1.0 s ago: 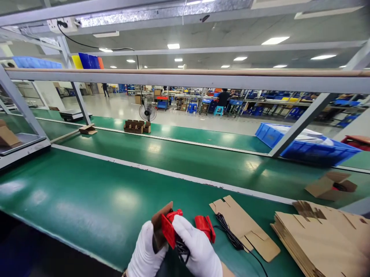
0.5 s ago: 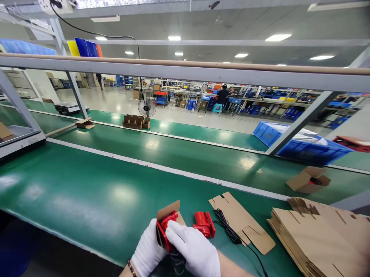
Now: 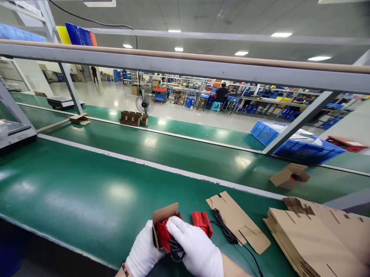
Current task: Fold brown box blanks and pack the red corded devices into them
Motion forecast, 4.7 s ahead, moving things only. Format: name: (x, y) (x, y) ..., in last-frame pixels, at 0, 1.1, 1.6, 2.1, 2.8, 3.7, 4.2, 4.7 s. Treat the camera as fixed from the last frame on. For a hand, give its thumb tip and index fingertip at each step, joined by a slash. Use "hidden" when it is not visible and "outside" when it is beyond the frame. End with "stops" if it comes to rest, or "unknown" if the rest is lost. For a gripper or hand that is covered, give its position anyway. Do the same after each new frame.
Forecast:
brown cardboard box: (166, 225) (168, 226) (170, 227) (171, 228) (166, 224) (175, 221) (173, 219) (171, 216)
red corded device: (166, 233) (167, 230) (167, 233) (171, 236) (164, 231) (170, 227) (170, 226) (172, 221)
left hand: (170, 241)/(164, 223) (165, 244)/(158, 226) (166, 254)/(166, 261) (171, 244)/(161, 218) (166, 237)/(160, 224) (164, 236)/(164, 230) (165, 247)/(172, 244) (172, 228)/(167, 221)
right hand: (180, 244)/(163, 229) (184, 254)/(176, 245) outside/(155, 259) (182, 251)/(174, 240) (175, 274)/(165, 230) unknown

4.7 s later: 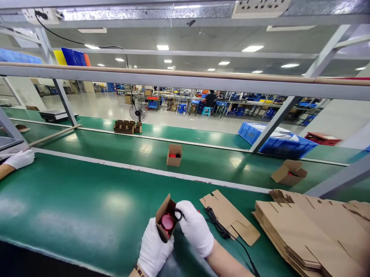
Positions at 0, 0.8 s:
left hand: (169, 230)/(163, 223) (167, 227)/(162, 205)

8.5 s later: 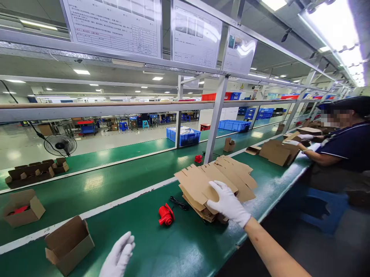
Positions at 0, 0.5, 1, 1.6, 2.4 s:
brown cardboard box blank: (209, 185) outside outside outside (125, 249)
left hand: (130, 241)/(132, 234) (143, 253)/(142, 257) outside/(137, 260) outside unknown
right hand: (209, 203)/(207, 186) outside/(154, 273) (158, 268)/(155, 256) outside outside/(131, 248)

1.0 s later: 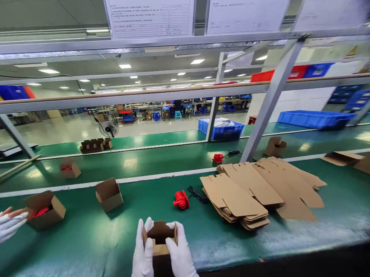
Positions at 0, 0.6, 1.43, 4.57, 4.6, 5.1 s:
brown cardboard box blank: (160, 238) (158, 239) (143, 210) (99, 203) stops
red corded device: (218, 158) (218, 158) (218, 158) (109, 204) (104, 204) (131, 249)
left hand: (154, 234)/(150, 220) (159, 262)/(157, 251) unknown
right hand: (165, 232)/(164, 224) (161, 259)/(160, 250) (147, 236)/(147, 211) (143, 254)/(144, 256) (144, 261)/(145, 261) (141, 219)/(147, 218)

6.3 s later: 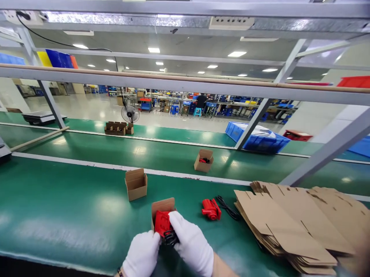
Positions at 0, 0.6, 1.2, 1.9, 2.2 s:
brown cardboard box blank: (164, 215) (167, 221) (173, 224) (171, 225) (170, 230)
red corded device: (163, 224) (165, 232) (166, 237) (165, 234) (162, 235)
left hand: (155, 242)/(159, 248) (170, 237)/(163, 219) (169, 236)/(168, 228) (164, 250)/(153, 235) (157, 238)/(152, 246)
right hand: (172, 232)/(165, 215) (180, 241)/(169, 229) (174, 264)/(164, 234) (170, 254)/(168, 249) (163, 269)/(158, 264)

